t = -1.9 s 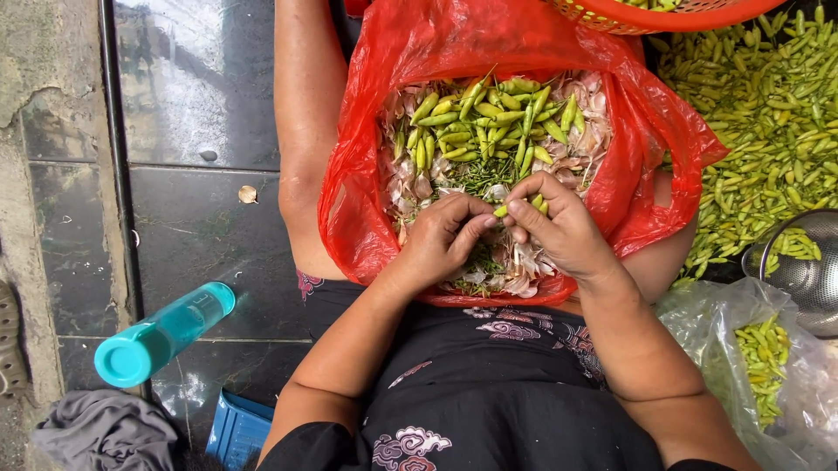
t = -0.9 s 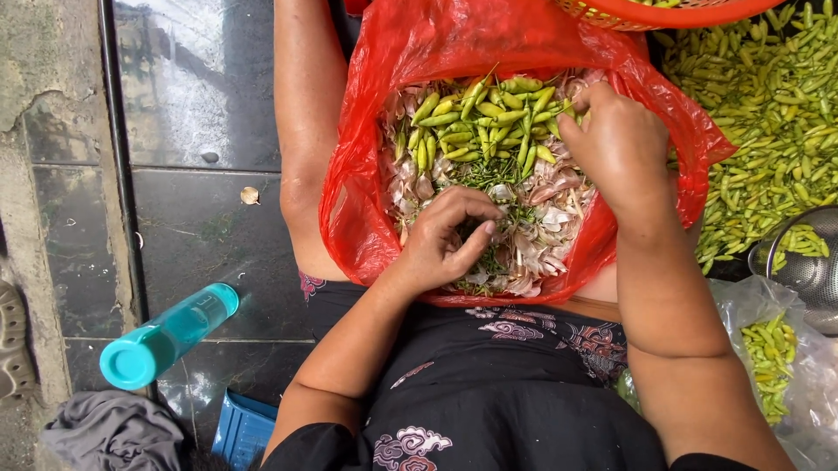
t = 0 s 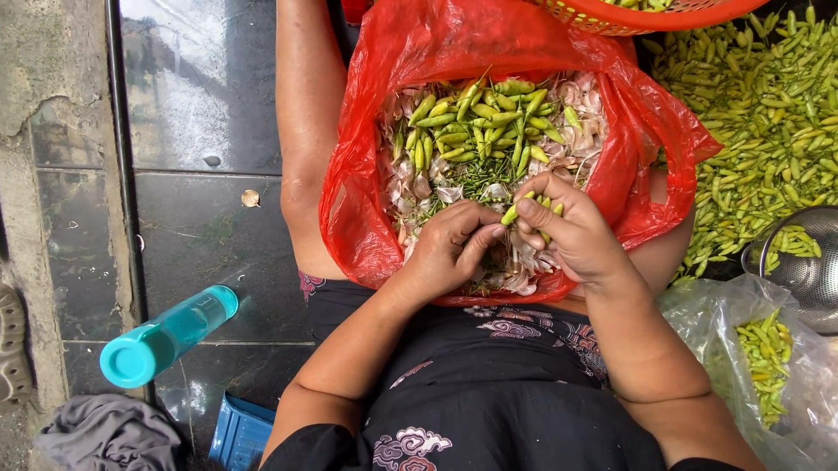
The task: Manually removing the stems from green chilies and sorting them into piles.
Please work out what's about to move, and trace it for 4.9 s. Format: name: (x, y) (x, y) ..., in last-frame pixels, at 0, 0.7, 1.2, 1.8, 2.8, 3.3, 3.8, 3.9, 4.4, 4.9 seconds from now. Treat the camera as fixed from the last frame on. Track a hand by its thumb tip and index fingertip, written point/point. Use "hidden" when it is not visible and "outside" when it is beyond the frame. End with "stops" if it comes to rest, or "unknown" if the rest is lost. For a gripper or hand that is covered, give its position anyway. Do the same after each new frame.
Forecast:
handful of green chilies: (543, 209) (607, 122) (583, 169) (522, 242) (543, 218) (550, 235) (549, 230) (571, 205) hidden hidden
left hand: (501, 226)/(505, 227) (490, 235)/(499, 224) (484, 218)/(489, 208) (494, 219)/(493, 220) (498, 222)/(498, 212) (498, 236)/(497, 232) (490, 239)/(490, 235) (480, 234)/(480, 224) (479, 222)/(482, 220) (484, 219)/(480, 213)
right hand: (519, 201)/(515, 200) (583, 115)/(583, 106) (559, 158)/(563, 145) (503, 231)/(508, 216) (518, 228)/(511, 211) (509, 240)/(507, 228) (520, 238)/(511, 232) (539, 214)/(530, 202) outside (511, 166)/(528, 156)

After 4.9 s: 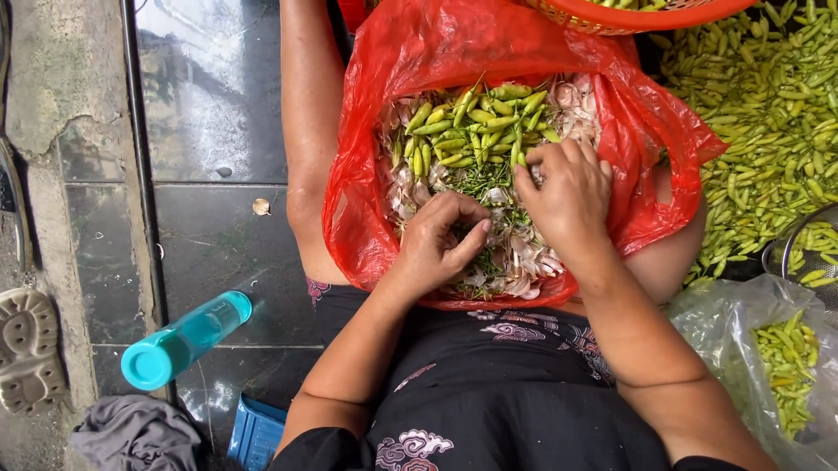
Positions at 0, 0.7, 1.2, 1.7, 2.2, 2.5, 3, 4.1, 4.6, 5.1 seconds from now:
bunch of green chilies: hidden (504, 226) (493, 231) (516, 242) (508, 254) (502, 263) (498, 234) (499, 211) (494, 213) (505, 213)
small green chili: (397, 152) (397, 152) (397, 152) (391, 159) (385, 165) (382, 169) (477, 232) hidden hidden hidden
yellow-green chili: (418, 162) (418, 162) (418, 162) (418, 162) (418, 162) (418, 162) (418, 162) (450, 204) (480, 231) (486, 240)
left hand: (489, 226)/(485, 220) (492, 233)/(485, 231) (483, 227)/(471, 225) (405, 153)/(389, 151) (401, 153)/(393, 144) (391, 167)/(382, 158) (455, 223)/(453, 224) (436, 216)/(428, 209) (468, 240)/(462, 236) (475, 249)/(467, 248)
right hand: (519, 172)/(536, 161) (510, 227)/(509, 219) (500, 241)/(498, 238) (526, 226)/(528, 238) (501, 233)/(500, 234) (488, 237)/(483, 237) (473, 244)/(473, 226) (487, 223)/(481, 206) (483, 216)/(476, 216) (488, 216)/(476, 226)

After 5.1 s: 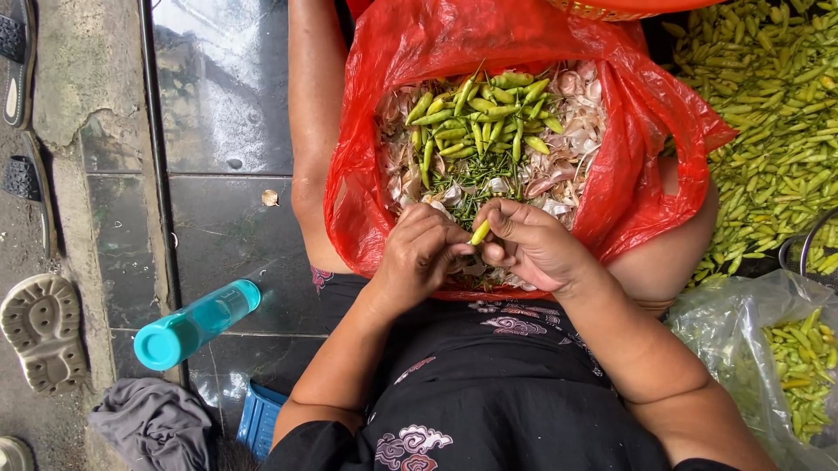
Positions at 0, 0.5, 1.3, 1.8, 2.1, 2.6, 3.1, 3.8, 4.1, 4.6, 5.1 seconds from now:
bunch of green chilies: (510, 209) (521, 210) (524, 219) (524, 219) (512, 202) (493, 206) (494, 219) (520, 221) (519, 224) (513, 219) (511, 229)
left hand: (475, 244)/(468, 242) (456, 218)/(449, 208) (396, 187)/(383, 173) (409, 174)/(400, 166) (416, 188)/(414, 187) (449, 222)/(450, 218) (454, 217)/(453, 214) (466, 228)/(451, 234) (476, 235)/(477, 215) (479, 233)/(470, 233) (467, 224)/(454, 226)
right hand: (493, 212)/(480, 221) (531, 187)/(518, 189) (526, 195)/(516, 194) (525, 197)/(514, 195) (501, 206)/(493, 202) (478, 216)/(470, 204) (476, 239)/(475, 218) (502, 235)/(492, 220) (504, 239)/(495, 228) (499, 234)/(493, 217) (492, 228)/(491, 221)

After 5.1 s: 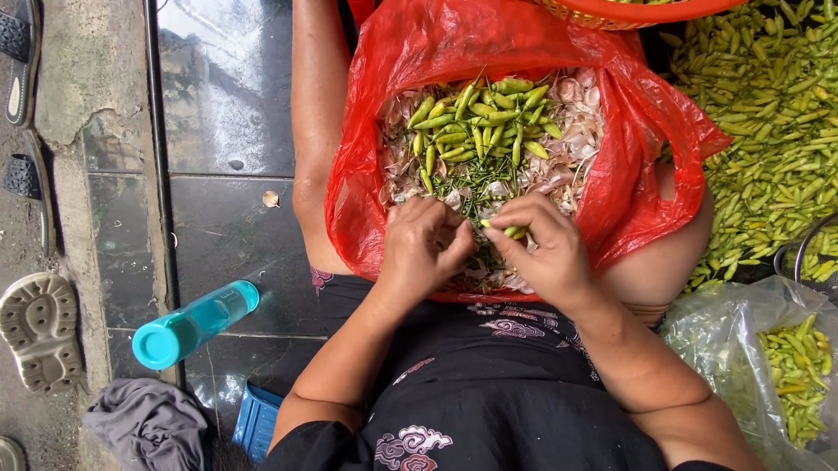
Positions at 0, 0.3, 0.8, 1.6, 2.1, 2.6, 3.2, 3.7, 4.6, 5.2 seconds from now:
bunch of green chilies: (512, 232) (525, 218) (521, 220) (516, 224) (524, 216) (533, 221) (497, 227) (509, 228) (528, 213) (523, 216)
slender green chili: hidden hidden (423, 182) (423, 182) (423, 182) (430, 175) (476, 222) hidden hidden hidden
left hand: (468, 227)/(455, 228) (434, 172)/(428, 171) (436, 168)/(421, 162) (464, 216)/(464, 219) (451, 233)/(456, 229) (415, 173)/(412, 174) (468, 230)/(459, 230) (460, 236)/(455, 232) (459, 193)/(456, 186) (479, 225)/(480, 171)
right hand: (493, 230)/(492, 224) (524, 213)/(521, 206) (511, 219)/(506, 211) (487, 227)/(490, 220) (519, 213)/(513, 205) (533, 207)/(522, 198) (486, 212)/(479, 213) (506, 209)/(496, 214) (517, 209)/(513, 198) (492, 215)/(487, 215)

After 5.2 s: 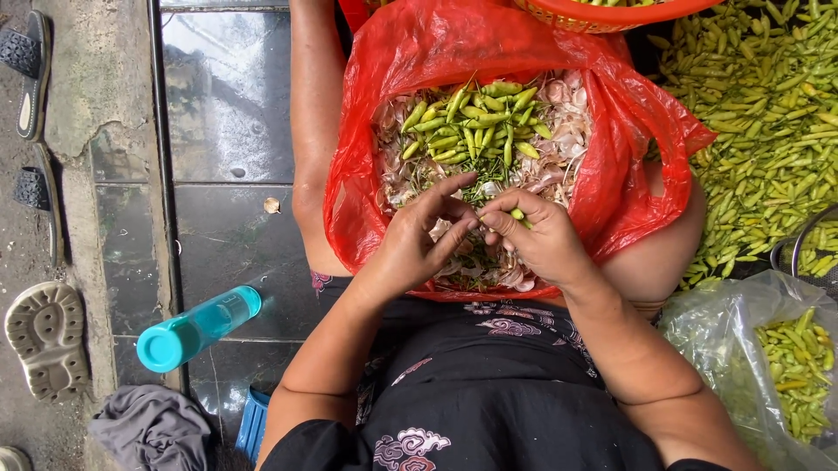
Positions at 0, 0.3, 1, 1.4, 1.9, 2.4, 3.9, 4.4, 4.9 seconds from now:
bunch of green chilies: (519, 216) (525, 223) (519, 207) (511, 220) (520, 223) (495, 218) (520, 225) (518, 218) (530, 209)
left hand: (474, 224)/(472, 171) (458, 212)/(456, 211) (450, 197)/(451, 193) (459, 175)/(451, 171) (418, 131)/(408, 118) (453, 212)/(442, 202) (469, 237)/(470, 225) (464, 231)/(467, 225) (463, 197)/(463, 175)
right hand: (488, 215)/(483, 215) (519, 198)/(510, 200) (494, 212)/(491, 200) (509, 200)/(501, 205) (521, 198)/(506, 197) (471, 223)/(473, 204) (482, 220)/(487, 217) (484, 217)/(487, 213) (523, 194)/(521, 189)

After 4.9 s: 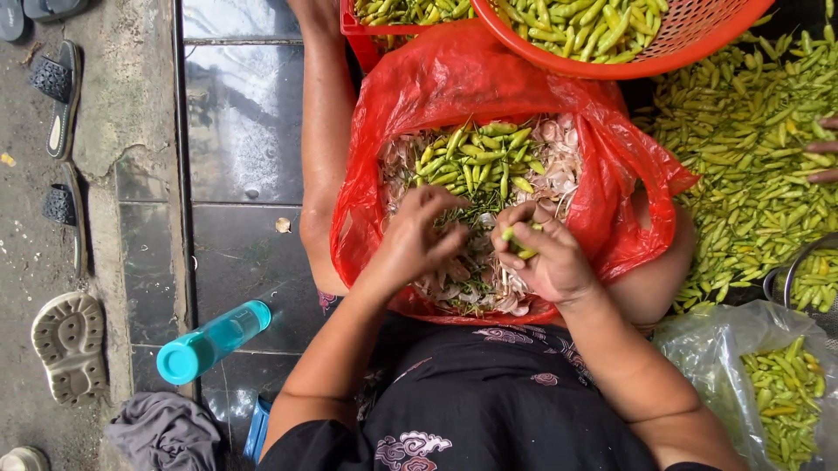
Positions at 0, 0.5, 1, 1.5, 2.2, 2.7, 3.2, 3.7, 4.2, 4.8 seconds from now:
bunch of green chilies: (521, 241) (519, 245) (485, 220) (481, 230) (539, 168) hidden hidden hidden hidden hidden
long pale green chili: hidden hidden hidden hidden hidden hidden (467, 210) (453, 219) (480, 226) (475, 244)
left hand: (461, 229)/(461, 209) (431, 143)/(425, 145) (442, 193)/(450, 202) (442, 230)/(441, 216) (435, 168)/(427, 158) (436, 186)/(438, 170) (445, 205)/(442, 201) (439, 217)/(443, 220) (412, 157)/(400, 161) (419, 176)/(409, 173)
right hand: (515, 228)/(514, 223) (509, 210)/(506, 215) (458, 214)/(461, 204) (477, 213)/(466, 206) (537, 128)/(529, 151) (513, 98)/(527, 72) (457, 220)/(457, 199) (467, 214)/(461, 209) (494, 203)/(478, 219) (471, 220)/(464, 225)

